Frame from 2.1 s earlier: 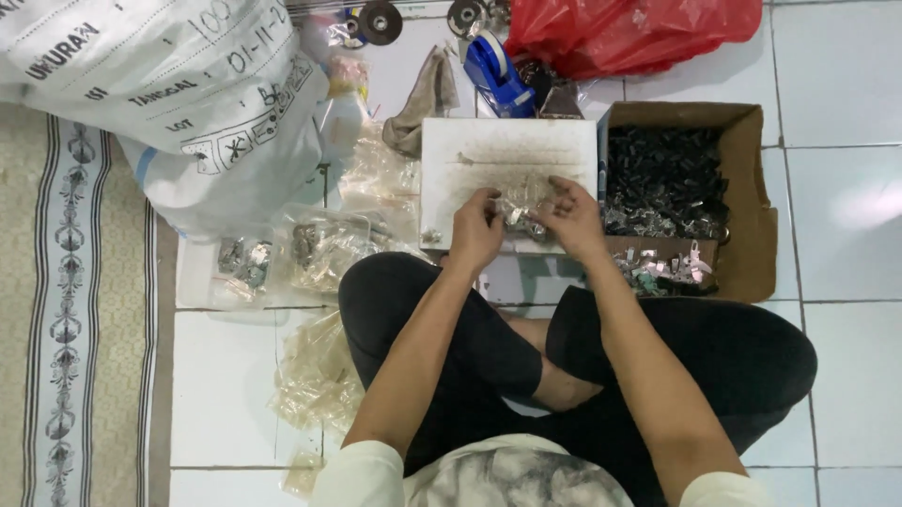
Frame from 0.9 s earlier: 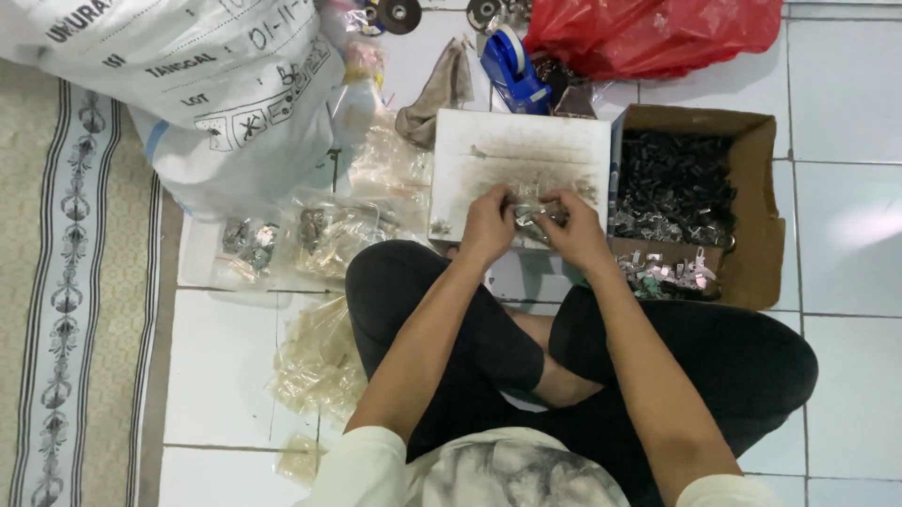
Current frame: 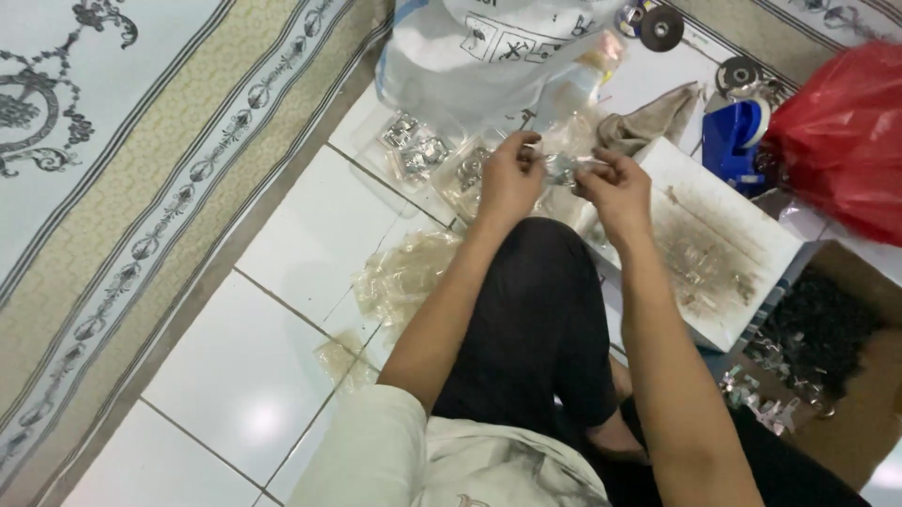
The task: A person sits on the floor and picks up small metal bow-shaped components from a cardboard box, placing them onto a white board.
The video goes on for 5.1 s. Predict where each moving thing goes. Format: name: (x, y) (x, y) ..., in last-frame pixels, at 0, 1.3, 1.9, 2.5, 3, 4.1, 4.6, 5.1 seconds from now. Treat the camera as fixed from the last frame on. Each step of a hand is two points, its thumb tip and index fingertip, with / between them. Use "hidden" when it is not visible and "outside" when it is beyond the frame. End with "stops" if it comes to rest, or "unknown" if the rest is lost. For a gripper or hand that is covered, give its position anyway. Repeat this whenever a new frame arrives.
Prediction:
left hand: (538, 161)/(538, 138) (787, 401)/(809, 401) (761, 384)/(760, 388) (781, 381)/(784, 377) (778, 375)/(780, 373) (747, 369)/(744, 372) (785, 363)/(777, 368) (783, 347)/(762, 352)
right hand: (577, 172)/(596, 152) (799, 438)/(806, 430) (801, 414)/(799, 413) (792, 418)/(785, 411) (807, 401)/(803, 397) (751, 394)/(753, 392) (803, 382)/(801, 377) (738, 389)/(740, 385)

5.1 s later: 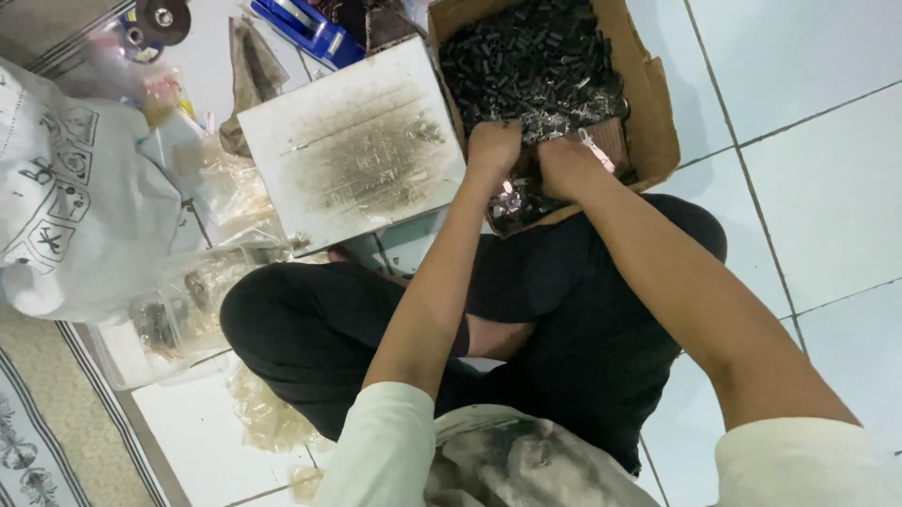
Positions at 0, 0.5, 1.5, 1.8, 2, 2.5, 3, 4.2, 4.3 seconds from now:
bunch of small silver metal pieces: hidden hidden hidden hidden (540, 151) (544, 152) (532, 149) (371, 163) (363, 157)
left hand: (515, 122)/(517, 139) (507, 184)/(508, 194) (512, 171)/(513, 180) (523, 177)/(521, 175) (532, 172)/(528, 160) (541, 151)/(532, 149) (538, 154)/(528, 153) (354, 160)/(362, 140) (347, 164)/(349, 143)
right hand: (545, 178)/(548, 169) (548, 167)/(548, 162) (547, 168)/(541, 159) (549, 168)/(548, 160) (562, 146)/(560, 138) (551, 150)/(556, 148) (569, 156)/(574, 147) (386, 157)/(392, 151) (375, 156)/(380, 150)

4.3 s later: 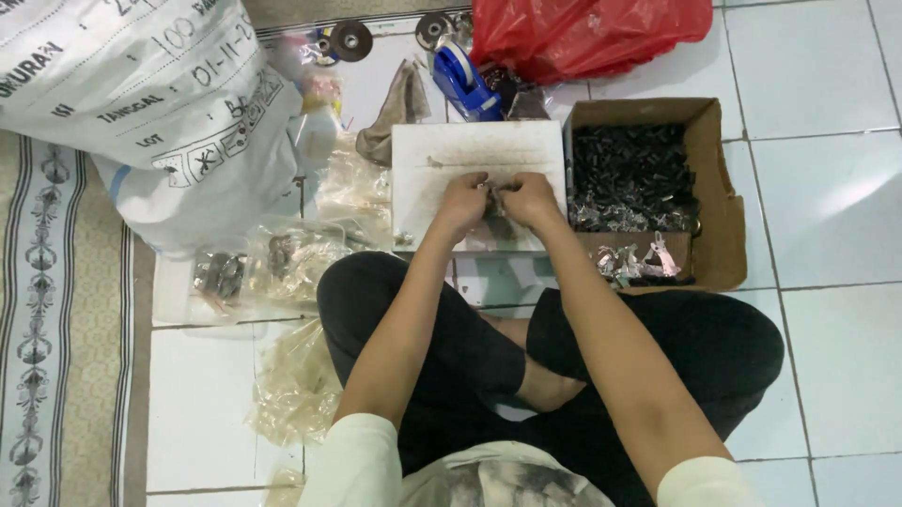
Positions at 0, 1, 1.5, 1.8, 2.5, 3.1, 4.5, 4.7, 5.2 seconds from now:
bunch of small silver metal pieces: hidden hidden hidden hidden hidden (621, 230) (599, 215) (605, 221) (619, 232)
left hand: (486, 189)/(487, 175) (471, 189)/(480, 159) (592, 229)/(600, 220) (592, 237)/(592, 249) (599, 253)/(598, 255) (612, 231)/(618, 224) (609, 197)/(614, 206) (614, 202)/(615, 214) (624, 217)/(613, 224)
right hand: (502, 192)/(505, 190) (575, 185)/(564, 175) (616, 270)/(621, 264) (614, 261)/(616, 262) (645, 259)/(642, 254) (632, 236)/(629, 231) (607, 256)/(612, 251) (591, 255)/(593, 255) (635, 240)/(630, 237)

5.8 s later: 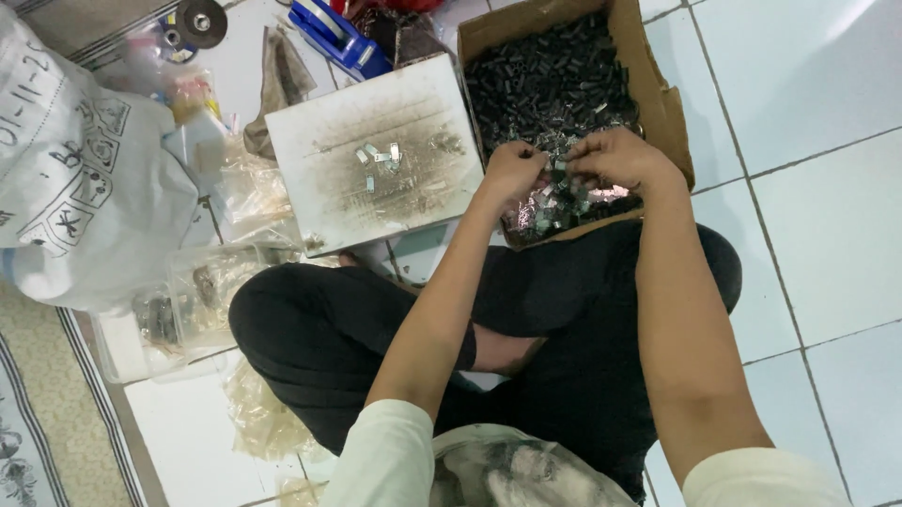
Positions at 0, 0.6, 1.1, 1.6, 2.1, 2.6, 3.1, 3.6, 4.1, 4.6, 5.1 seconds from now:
bunch of small silver metal pieces: (550, 165) (543, 157) (549, 160) (555, 162) (560, 165) (545, 146) (527, 145) (529, 134) (488, 147) (388, 156) (375, 170)
left hand: (552, 161)/(548, 163) (534, 133)/(549, 143) (537, 173)/(533, 189) (534, 184)/(535, 192) (555, 175)/(555, 170) (538, 123)/(546, 138) (530, 123)/(533, 131) (518, 114)/(535, 114) (484, 149)/(495, 128) (364, 169)/(366, 144) (339, 184)/(333, 148)
right hand: (564, 167)/(570, 163) (562, 146)/(560, 139) (565, 183)/(551, 176) (570, 183)/(563, 182) (574, 167)/(574, 162) (569, 140)/(570, 130) (561, 157)/(555, 154) (553, 122)/(552, 117) (499, 149)/(496, 140) (405, 160)/(401, 152) (402, 175)/(397, 160)

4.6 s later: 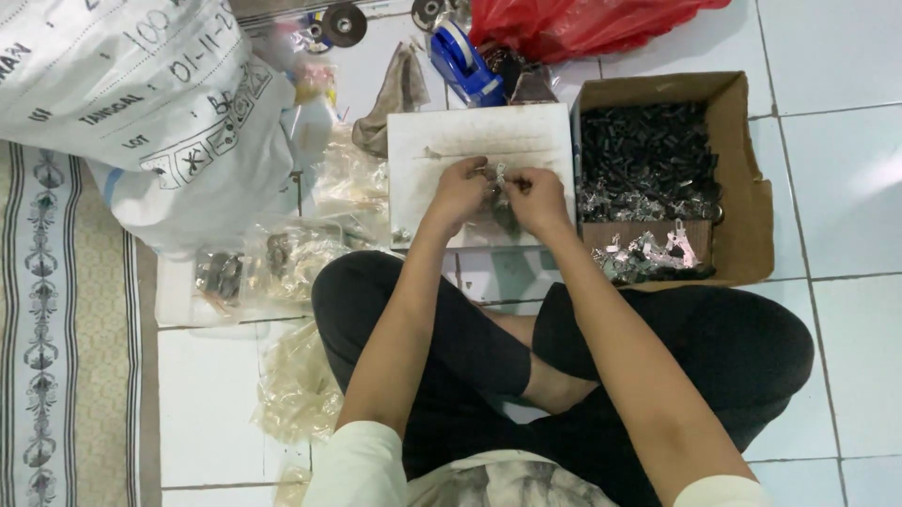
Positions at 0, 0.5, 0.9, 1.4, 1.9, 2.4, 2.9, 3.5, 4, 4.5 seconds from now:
left hand: (482, 181)/(484, 160) (462, 188)/(461, 156) (446, 182)/(445, 158) (456, 183)/(454, 158) (622, 254)/(624, 256) (613, 252)/(614, 255) (622, 254)/(623, 251) (647, 251)/(643, 245) (643, 246)/(646, 239) (628, 238)/(637, 236)
right hand: (511, 184)/(507, 176) (509, 195)/(506, 182) (510, 196)/(516, 177) (541, 197)/(539, 177) (663, 259)/(662, 254) (660, 258)/(661, 259) (675, 249)/(683, 244) (665, 238)/(657, 229) (659, 243)/(661, 233) (658, 247)/(661, 240)

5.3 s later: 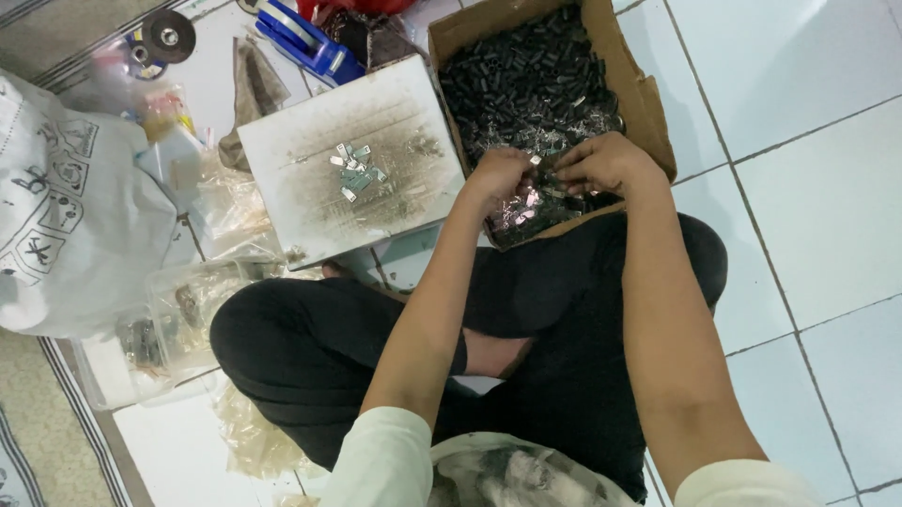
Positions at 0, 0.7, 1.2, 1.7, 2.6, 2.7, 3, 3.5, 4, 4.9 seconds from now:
bunch of small silver metal pieces: (533, 163) (521, 154) hidden hidden hidden hidden hidden (541, 166) (503, 157) (350, 169)
left hand: (532, 165)/(536, 164) (522, 134)/(529, 138) (505, 130)/(518, 147) (522, 172)/(523, 183) (528, 180)/(527, 187) (525, 181)/(527, 188) (534, 188)/(531, 188) (540, 159)/(546, 166) (490, 143)/(517, 150) (312, 175)/(319, 147)
right hand: (554, 174)/(559, 167) (552, 191)/(550, 176) (547, 189)/(548, 189) (569, 174)/(570, 167) (563, 164)/(565, 166) (576, 168)/(577, 171) (578, 179)/(583, 177) (557, 158)/(558, 153) (525, 154)/(531, 147) (382, 167)/(377, 147)

